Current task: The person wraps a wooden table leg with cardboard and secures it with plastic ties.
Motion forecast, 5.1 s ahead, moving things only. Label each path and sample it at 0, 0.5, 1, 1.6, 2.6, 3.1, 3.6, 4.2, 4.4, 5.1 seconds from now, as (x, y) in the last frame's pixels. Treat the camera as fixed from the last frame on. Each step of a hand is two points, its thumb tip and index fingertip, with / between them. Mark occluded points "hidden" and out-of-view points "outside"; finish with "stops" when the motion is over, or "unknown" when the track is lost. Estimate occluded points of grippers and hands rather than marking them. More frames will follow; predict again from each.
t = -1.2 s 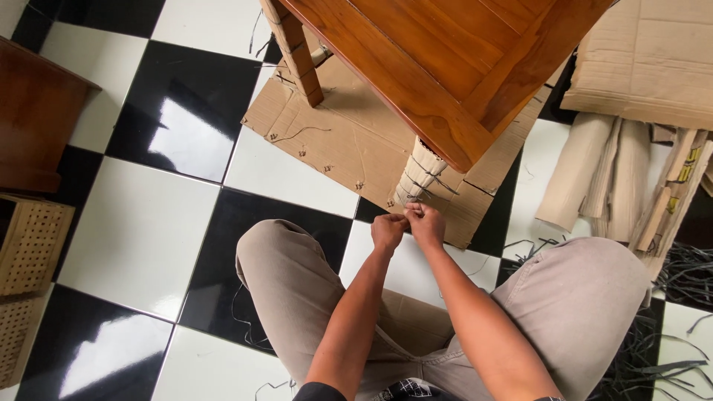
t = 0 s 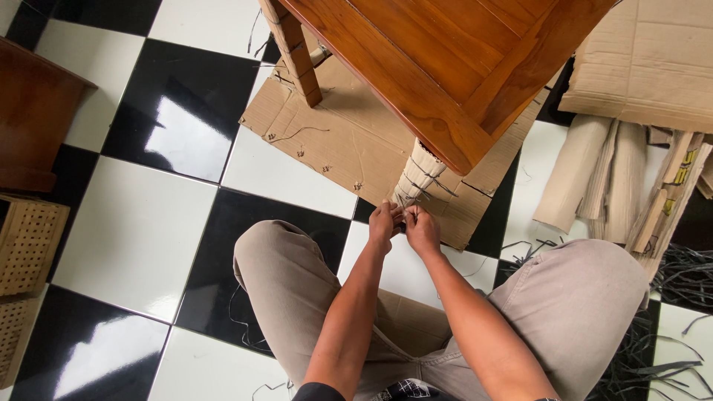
left hand: (387, 199)/(395, 205) (399, 211)/(399, 210) (398, 220)/(397, 215) (389, 209)/(388, 210) (399, 218)/(399, 215) (398, 207)/(399, 208) stops
right hand: (407, 214)/(405, 215) (404, 217)/(404, 213) (409, 221)/(405, 218) (421, 213)/(418, 215) (407, 212)/(401, 208) (408, 213)/(404, 209) (405, 212)/(403, 210) (401, 208)/(403, 209) (402, 208)/(407, 207) (404, 214)/(402, 209)

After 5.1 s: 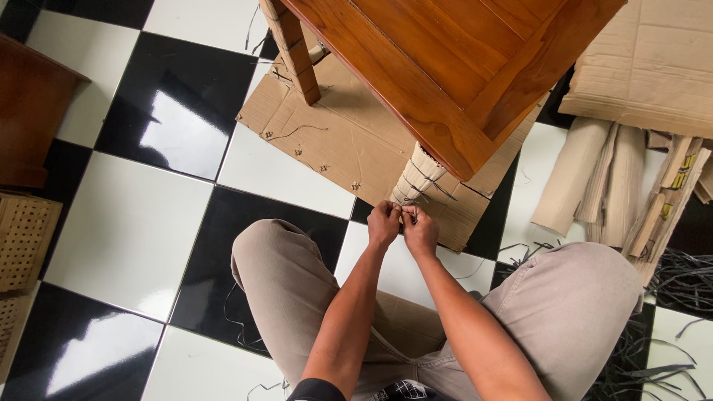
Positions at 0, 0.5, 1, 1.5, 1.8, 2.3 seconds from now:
right hand: (404, 215)/(402, 210) (406, 213)/(406, 209) (406, 214)/(405, 209) (405, 216)/(406, 211) (410, 216)/(412, 215) (417, 218)/(417, 218)

